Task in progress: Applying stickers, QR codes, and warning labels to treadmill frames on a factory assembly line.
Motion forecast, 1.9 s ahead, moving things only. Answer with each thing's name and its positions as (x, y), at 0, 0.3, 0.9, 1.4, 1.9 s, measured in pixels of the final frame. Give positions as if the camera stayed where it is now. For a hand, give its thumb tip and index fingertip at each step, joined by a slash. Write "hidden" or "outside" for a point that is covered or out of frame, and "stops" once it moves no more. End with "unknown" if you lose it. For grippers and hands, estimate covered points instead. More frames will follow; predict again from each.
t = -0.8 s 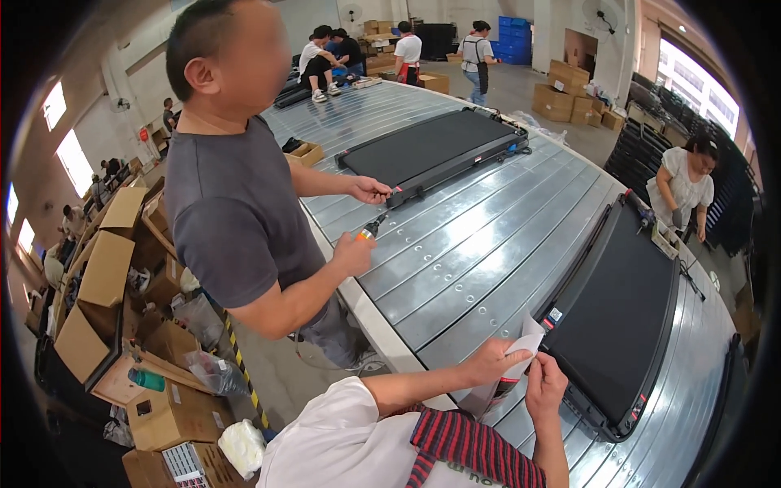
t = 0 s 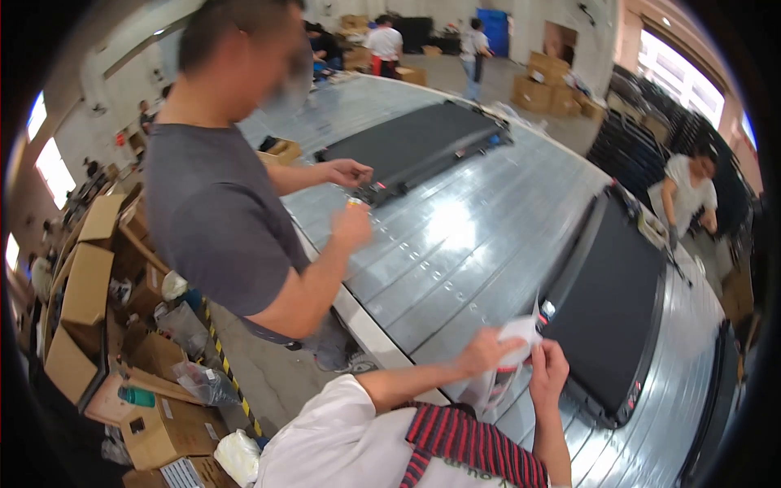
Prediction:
white sticker sheet with red and black labels: (505, 364) (508, 339) (514, 342) (515, 336) (506, 357)
small warning label sticker: hidden (546, 316) (506, 324) (518, 327) (537, 311)
left hand: (518, 344)/(519, 338) (516, 311)/(514, 311) (518, 331)/(523, 316) (522, 315)/(519, 315) (517, 355)/(510, 350)
right hand: (534, 345)/(533, 347) (554, 325)/(554, 325) (522, 328)/(523, 315) (517, 343)/(520, 338) (528, 362)/(543, 321)

